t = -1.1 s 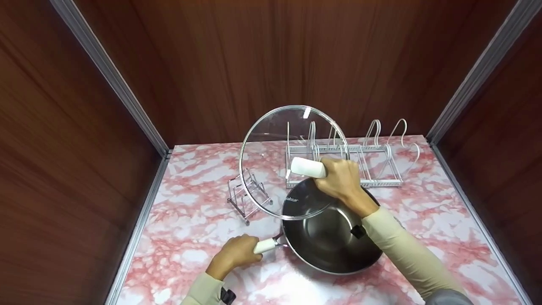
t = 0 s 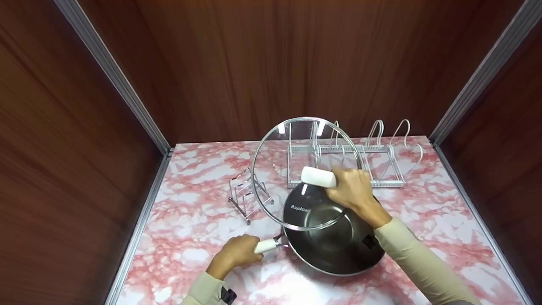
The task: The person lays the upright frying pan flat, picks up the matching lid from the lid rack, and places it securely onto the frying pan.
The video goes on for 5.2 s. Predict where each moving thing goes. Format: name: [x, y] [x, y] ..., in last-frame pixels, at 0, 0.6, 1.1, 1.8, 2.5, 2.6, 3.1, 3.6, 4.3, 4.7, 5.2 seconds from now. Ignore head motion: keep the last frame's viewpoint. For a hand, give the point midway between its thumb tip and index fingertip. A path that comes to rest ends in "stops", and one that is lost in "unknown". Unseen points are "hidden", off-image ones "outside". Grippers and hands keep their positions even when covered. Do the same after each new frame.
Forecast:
glass lid with white handle: [306, 174] [314, 180] [318, 185] [323, 191] [328, 198] [328, 199] [332, 203] [334, 207] [335, 212] [335, 214] [335, 216]
right hand: [337, 178] [344, 186] [348, 190] [354, 194] [357, 200] [358, 201] [362, 204] [365, 206] [366, 210] stops

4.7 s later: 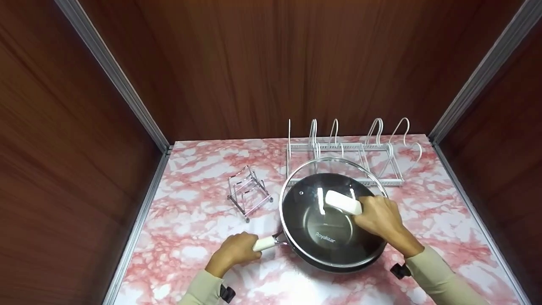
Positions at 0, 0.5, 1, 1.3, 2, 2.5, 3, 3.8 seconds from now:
right hand: [365, 209] [363, 210] [362, 212] [362, 214] [364, 215] [362, 217] stops

